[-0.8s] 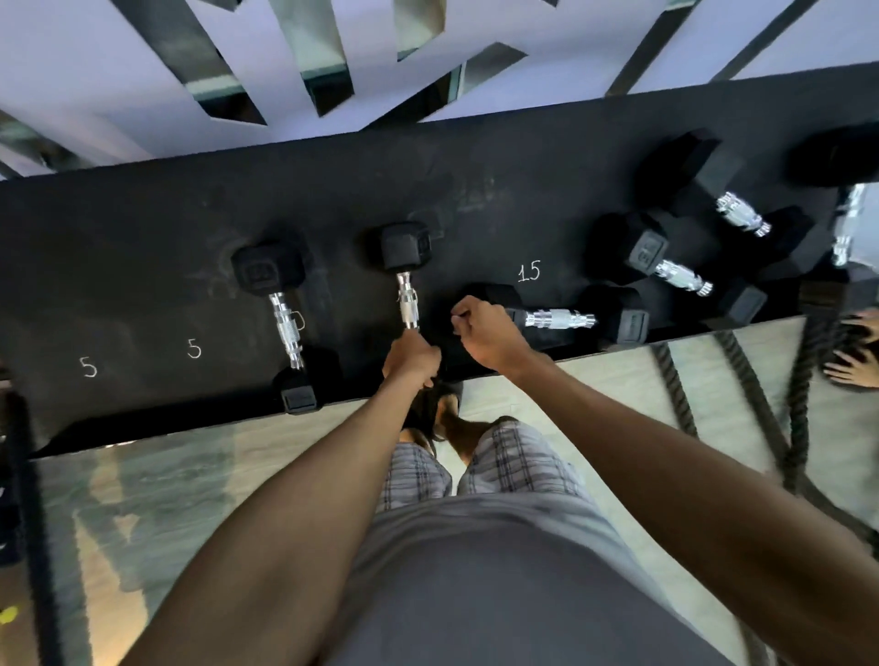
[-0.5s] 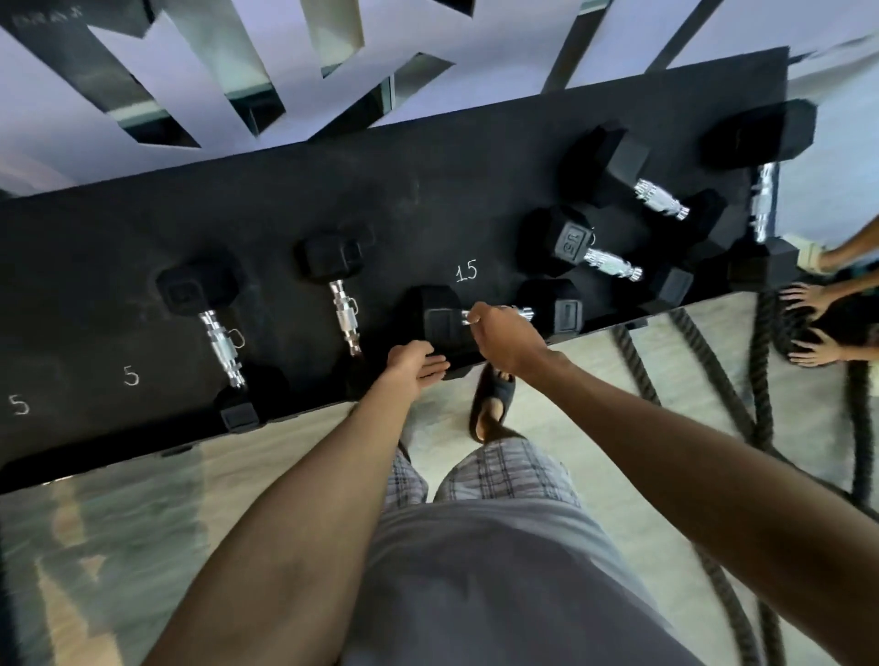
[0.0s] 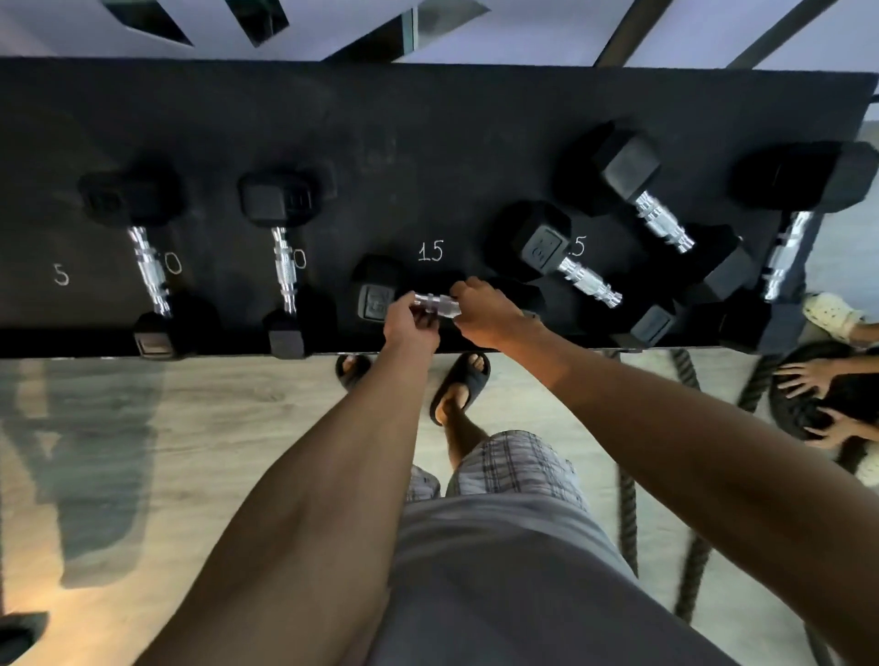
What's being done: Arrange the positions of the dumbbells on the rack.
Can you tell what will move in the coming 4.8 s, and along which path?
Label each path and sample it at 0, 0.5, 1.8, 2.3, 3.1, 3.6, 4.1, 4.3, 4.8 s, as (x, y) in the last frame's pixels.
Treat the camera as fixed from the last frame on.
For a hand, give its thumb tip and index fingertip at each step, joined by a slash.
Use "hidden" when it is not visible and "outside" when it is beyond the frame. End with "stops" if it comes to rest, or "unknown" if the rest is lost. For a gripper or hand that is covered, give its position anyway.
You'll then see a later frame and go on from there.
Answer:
black hex dumbbell marked 15: (442, 305) (446, 298) (434, 256) stops
black hex dumbbell marked 15: (589, 282) (589, 282) (589, 282) (589, 282) (586, 284) (592, 283) (594, 280) (594, 280) (587, 261)
large black hex dumbbell: (663, 221) (663, 221) (663, 221) (663, 221) (661, 219) (714, 213) stops
left hand: (424, 296)/(426, 295) (425, 273)/(429, 281) (441, 267)/(425, 275) (580, 271)/(570, 286) (579, 245)/(583, 257) (583, 245)/(588, 258) (585, 250)/(589, 256) (582, 250)/(587, 255) (597, 221)/(592, 235)
right hand: (463, 316)/(458, 296) (452, 310)/(454, 292) (467, 284)/(476, 277) (643, 251)/(647, 240) (632, 214)/(641, 219) (685, 197)/(685, 213) (677, 240)/(682, 227) (610, 294)/(611, 276) (587, 285)/(594, 273)

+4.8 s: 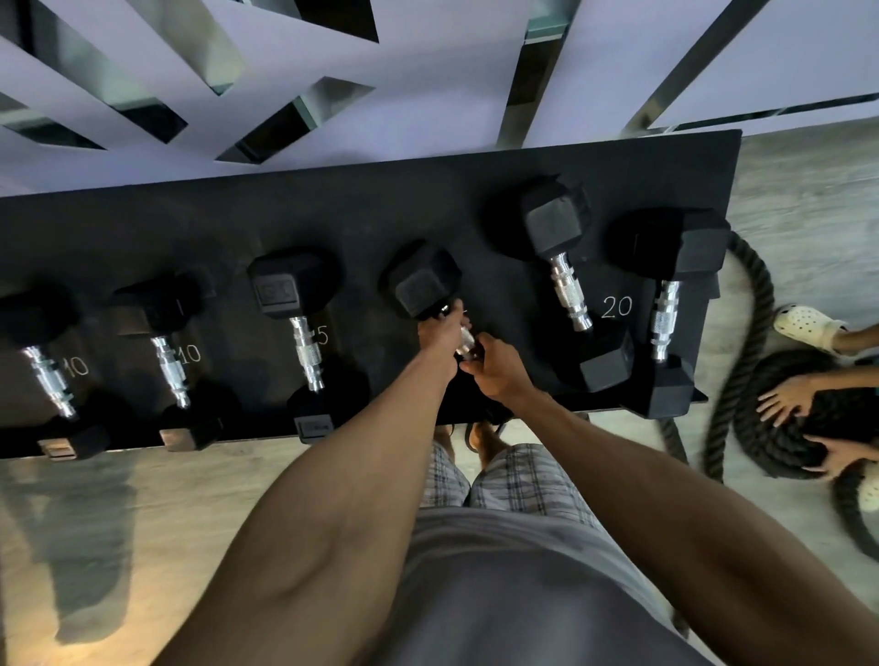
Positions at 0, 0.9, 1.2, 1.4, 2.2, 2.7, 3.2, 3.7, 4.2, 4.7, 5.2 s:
large black hex dumbbell: (570, 291) (570, 291) (570, 291) (570, 289) (560, 291) (546, 326) stops
large black hex dumbbell: (665, 320) (665, 320) (665, 320) (665, 320) (665, 320) (665, 320) (665, 320) (662, 319) (672, 306) (678, 307) (692, 312)
left hand: (461, 303)/(460, 315) (462, 342)/(454, 350) (510, 309)/(499, 332) (558, 271)/(562, 283) (569, 255)/(569, 263) (555, 293)/(549, 303) (596, 312)/(591, 334) (683, 289)/(662, 291) (701, 274)/(670, 274) (701, 282)/(684, 282) (663, 291)/(653, 284)
right hand: (462, 362)/(474, 347) (456, 359)/(470, 346) (532, 315)/(532, 315) (570, 311)/(579, 300) (547, 305)/(552, 300) (535, 339)/(543, 336) (633, 331)/(624, 333) (649, 326)/(660, 319) (666, 307)/(673, 300) (672, 314)/(679, 309) (700, 318)/(711, 314)

